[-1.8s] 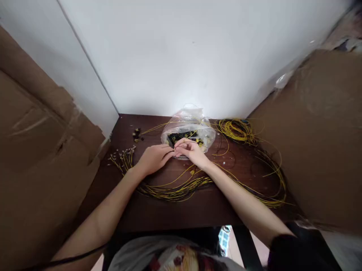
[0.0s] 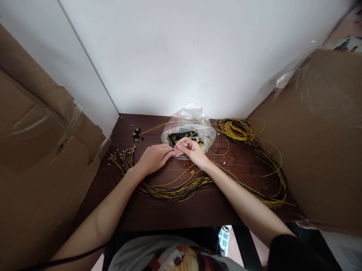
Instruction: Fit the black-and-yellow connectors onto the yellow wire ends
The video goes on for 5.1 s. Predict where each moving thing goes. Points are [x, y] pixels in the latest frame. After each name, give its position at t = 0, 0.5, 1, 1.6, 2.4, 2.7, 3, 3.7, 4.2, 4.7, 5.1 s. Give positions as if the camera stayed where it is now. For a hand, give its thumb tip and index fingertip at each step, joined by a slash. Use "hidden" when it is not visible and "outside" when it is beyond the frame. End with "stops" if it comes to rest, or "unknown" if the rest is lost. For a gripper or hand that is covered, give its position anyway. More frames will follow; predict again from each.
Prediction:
small black-and-yellow connector: [173, 150] [173, 148] [174, 147] [173, 147] [173, 147] [173, 147] [173, 147] [173, 146] [173, 146] [170, 139] [170, 141]
left hand: [174, 153]/[173, 156] [174, 152]/[173, 153] [175, 150]/[174, 150] [176, 150]/[174, 150] [174, 149]/[172, 148] [173, 150]/[173, 148] [173, 149]/[172, 148] [173, 149]/[172, 148] [175, 149]/[172, 148] [169, 140]/[170, 140] [168, 140]/[170, 143]

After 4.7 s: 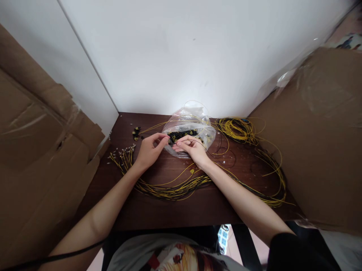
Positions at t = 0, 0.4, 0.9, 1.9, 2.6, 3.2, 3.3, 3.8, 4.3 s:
thin yellow and black wire lead: [193, 141] [194, 141] [193, 141] [194, 140] [195, 141] [195, 149] [195, 149] [194, 141] [194, 141]
small black-and-yellow connector: [169, 138] [170, 140] [171, 140] [173, 143] stops
left hand: [168, 139]/[170, 139] [167, 139]/[170, 142] [170, 141]/[170, 141] [173, 145]/[174, 144] [172, 144]/[172, 143] [172, 145]/[171, 143] [171, 145]/[171, 141] [173, 147]/[172, 144] [175, 148]/[174, 143]
right hand: [177, 143]/[178, 143] [177, 143]/[178, 143] [178, 144]/[179, 142] [178, 144]/[181, 138] [184, 139]/[186, 134] [177, 145]/[177, 142] [176, 146]/[177, 142] [176, 144]/[176, 143] [177, 143]/[178, 142]

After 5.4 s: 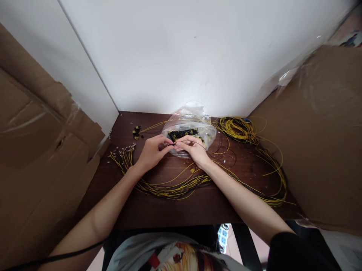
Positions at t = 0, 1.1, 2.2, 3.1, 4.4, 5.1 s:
thin yellow and black wire lead: [195, 142] [194, 141] [195, 147] [194, 149] stops
left hand: [173, 147]/[174, 146] [173, 147]/[173, 145] [172, 142]/[169, 137] [176, 148]/[175, 144] stops

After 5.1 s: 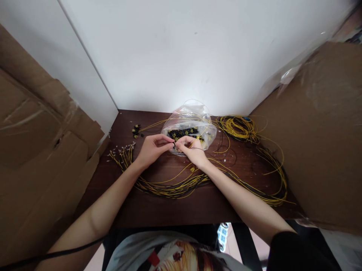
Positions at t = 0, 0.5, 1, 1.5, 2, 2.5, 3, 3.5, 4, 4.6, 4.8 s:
thin yellow and black wire lead: [195, 148] [195, 147] [195, 148] [195, 151] [195, 158] [194, 158] [194, 158] [194, 157] [194, 158] stops
small black-and-yellow connector: [174, 143] [174, 144] [174, 145] [171, 141] [167, 137] [170, 141] stops
left hand: [176, 146]/[174, 143] [177, 147]/[175, 144] [176, 147]/[176, 147] [172, 143]/[171, 136] [169, 139]/[167, 136] [172, 142]/[171, 142] [173, 142]/[172, 142] [173, 142]/[172, 142] [173, 143]/[172, 142] stops
right hand: [175, 144]/[177, 146] [176, 145]/[177, 147] [175, 145]/[177, 147] [173, 147]/[174, 143] [180, 150]/[173, 145] [178, 145]/[172, 141] [179, 146]/[174, 144] [180, 145]/[175, 142] [183, 144]/[175, 141] [182, 143]/[178, 141] [177, 144]/[176, 143]

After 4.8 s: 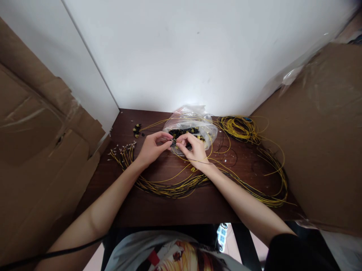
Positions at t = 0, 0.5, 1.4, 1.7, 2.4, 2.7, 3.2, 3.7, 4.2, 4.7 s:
left hand: [174, 142]/[173, 139] [175, 143]/[174, 139] [176, 144]/[173, 136] [175, 145]/[173, 136] [177, 145]/[172, 141] [176, 145]/[171, 142] [176, 147]/[171, 146] [176, 143]/[177, 138] [175, 142]/[170, 141] [177, 144]/[172, 143]
right hand: [178, 143]/[177, 143] [178, 144]/[174, 143] [178, 141]/[179, 139] [178, 141]/[178, 139] [176, 143]/[177, 142] [176, 143]/[176, 143] [175, 144]/[175, 146] [186, 136]/[182, 135] [181, 145]/[177, 144] [180, 146]/[177, 146]

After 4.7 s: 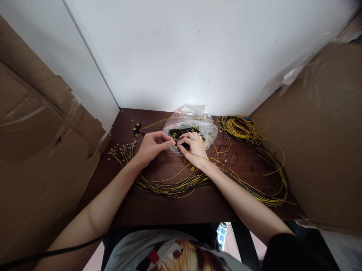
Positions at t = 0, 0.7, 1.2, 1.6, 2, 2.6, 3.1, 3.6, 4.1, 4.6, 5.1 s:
right hand: [180, 145]/[178, 145] [189, 138]/[187, 135] [195, 138]/[189, 136] [193, 139]/[188, 135] [192, 140]/[187, 139] [186, 139]/[185, 139] [183, 141]/[178, 137] [182, 142]/[177, 138] [182, 142]/[178, 140] stops

